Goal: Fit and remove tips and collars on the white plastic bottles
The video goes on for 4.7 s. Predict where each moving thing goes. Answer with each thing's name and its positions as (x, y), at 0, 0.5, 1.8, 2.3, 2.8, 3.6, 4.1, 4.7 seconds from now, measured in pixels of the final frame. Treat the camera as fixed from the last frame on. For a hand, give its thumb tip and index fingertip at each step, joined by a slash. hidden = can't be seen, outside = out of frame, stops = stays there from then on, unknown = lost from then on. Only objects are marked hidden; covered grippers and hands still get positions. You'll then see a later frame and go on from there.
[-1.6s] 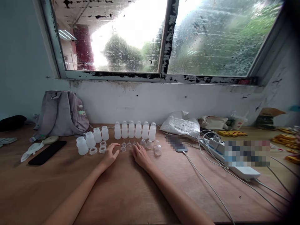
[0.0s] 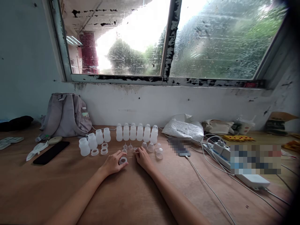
white screw collar: (123, 161) (124, 162) (127, 155) (129, 156) (131, 157) (132, 156) (131, 157) (128, 156)
clear silicone bottle tip: (135, 149) (136, 149) (128, 154) (129, 156) (131, 156) (131, 156) (129, 155) (127, 155)
left hand: (127, 163)/(128, 156) (127, 166)/(128, 158) (127, 153)/(129, 151) (129, 157)/(131, 154) (132, 159)/(133, 154) (131, 155)/(131, 150) (129, 153)/(130, 153) (126, 152)/(125, 154)
right hand: (138, 153)/(136, 152) (138, 152)/(137, 150) (129, 157)/(129, 155) (131, 156)/(131, 157) (132, 157)/(133, 156) (134, 156)/(134, 156) (132, 156)/(130, 155) (127, 160)/(125, 153)

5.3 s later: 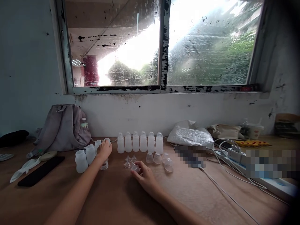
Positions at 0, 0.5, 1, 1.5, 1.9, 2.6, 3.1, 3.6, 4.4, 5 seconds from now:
white plastic bottle: (114, 155) (122, 168) (131, 180) (131, 182) (130, 184) (130, 176) (128, 176) stops
white screw collar: (135, 168) (139, 161) (132, 163) (135, 167) (136, 169) (136, 168) (133, 169) (131, 173) (130, 169) (130, 169)
clear silicone bottle tip: (134, 166) (138, 160) (133, 160) (137, 163) (138, 165) (138, 165) (135, 166) hidden hidden hidden
right hand: (133, 170)/(134, 166) (138, 163)/(141, 160) (132, 168)/(133, 162) (139, 165)/(135, 161) (142, 166)/(137, 162) (141, 165)/(139, 163) (137, 167)/(137, 166) (134, 171)/(136, 171) (136, 168)/(134, 167) (136, 167)/(137, 168)

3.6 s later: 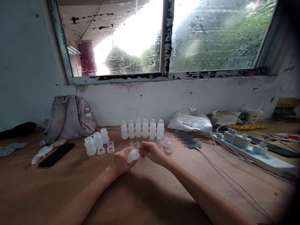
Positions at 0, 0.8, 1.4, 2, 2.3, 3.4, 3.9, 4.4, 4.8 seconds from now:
right hand: (138, 151)/(140, 152) (140, 149)/(139, 148) (140, 148)/(141, 149) (135, 159)/(134, 153) (137, 161)/(132, 153) (137, 150)/(142, 155) (137, 148)/(141, 152) (133, 157)/(135, 152) (132, 155)/(135, 152)

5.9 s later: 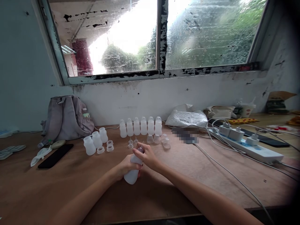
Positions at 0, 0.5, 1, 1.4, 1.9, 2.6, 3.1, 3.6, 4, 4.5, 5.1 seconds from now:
white plastic bottle: (133, 170) (133, 155) (130, 154) (132, 158) (132, 160) (131, 159) (134, 155) (130, 152) (115, 131) stops
white screw collar: (139, 153) (137, 149) (133, 147) (136, 149) (138, 150) (134, 149) (137, 148) (132, 143) (113, 125) stops
clear silicone bottle tip: hidden hidden (134, 143) (138, 145) (140, 147) hidden hidden (133, 139) (112, 122) (115, 122) (115, 123)
clear dome bottle cap: (165, 139) (165, 139) (164, 137) (144, 138) (141, 145) (135, 143) (138, 145) (133, 140) (113, 123) stops
left hand: (142, 168)/(142, 165) (138, 159)/(135, 151) (137, 155)/(131, 152) (140, 159)/(135, 152) (141, 163)/(137, 153) (139, 160)/(136, 150) (142, 161)/(138, 150) (133, 151)/(132, 145) (118, 131)/(114, 128) (118, 129)/(113, 126) (118, 129)/(110, 127)
right hand: (134, 149)/(140, 154) (133, 152)/(134, 146) (162, 140)/(164, 138) (148, 133)/(150, 137) (140, 139)/(148, 143) (135, 138)/(136, 145) (136, 141)/(139, 146) (135, 153)/(135, 148) (135, 153)/(134, 152) (138, 145)/(136, 142) (136, 140)/(135, 139)

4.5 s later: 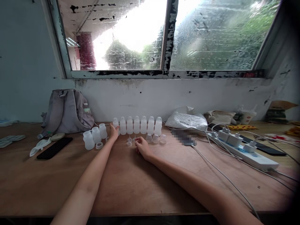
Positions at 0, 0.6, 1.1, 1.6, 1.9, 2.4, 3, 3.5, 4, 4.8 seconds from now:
white screw collar: (109, 145) (109, 145) (109, 145) (109, 145) (116, 146) (127, 148) (126, 147) (126, 151) (124, 149) (126, 148)
clear silicone bottle tip: (129, 143) (129, 143) (129, 143) (129, 143) (126, 150) (127, 148) (129, 147) (130, 145) (128, 144) (127, 146)
left hand: (118, 126)/(113, 123) (118, 127)/(111, 124) (117, 127)/(113, 126) (117, 129)/(113, 125) (114, 145)/(114, 144) (128, 148)/(127, 148) (126, 148)/(128, 146) (127, 153)/(128, 152) (124, 145)/(124, 147) (126, 146)/(128, 144)
right hand: (137, 143)/(135, 141) (135, 138)/(134, 138) (135, 138)/(134, 138) (135, 138)/(134, 139) (125, 148)/(127, 147) (127, 152)/(125, 147) (127, 150)/(128, 149) (131, 146)/(129, 146) (129, 147)/(126, 144) (129, 146)/(128, 143)

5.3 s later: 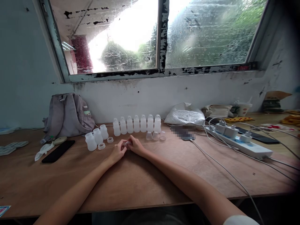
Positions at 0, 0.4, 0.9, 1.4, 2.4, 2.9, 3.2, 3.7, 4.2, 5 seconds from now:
white plastic bottle: (104, 132) (104, 132) (104, 132) (104, 132) (104, 132) (104, 132) (104, 132) (104, 130) (104, 128) (124, 140)
white screw collar: (127, 145) (127, 145) (128, 145) (128, 144) (121, 142) (122, 144) (125, 143) (126, 141) (126, 139) (131, 140)
clear silicone bottle tip: (127, 144) (128, 145) (128, 145) (128, 143) (124, 142) (125, 143) (128, 143) (129, 141) (129, 140) (133, 141)
left hand: (126, 147)/(128, 142) (125, 146)/(127, 143) (126, 147)/(128, 144) (127, 146)/(128, 142) (120, 143)/(124, 139) (121, 143)/(125, 140) (122, 142)/(125, 139) (108, 127)/(107, 121) (109, 126)/(110, 124) (126, 144)/(124, 132)
right hand: (129, 144)/(128, 142) (128, 144)/(126, 142) (129, 144)/(129, 142) (130, 143)/(130, 142) (128, 140)/(128, 143) (127, 141)/(129, 142) (129, 138)/(131, 142) (129, 139)/(132, 140) (129, 139)/(130, 139) (133, 136)/(133, 137)

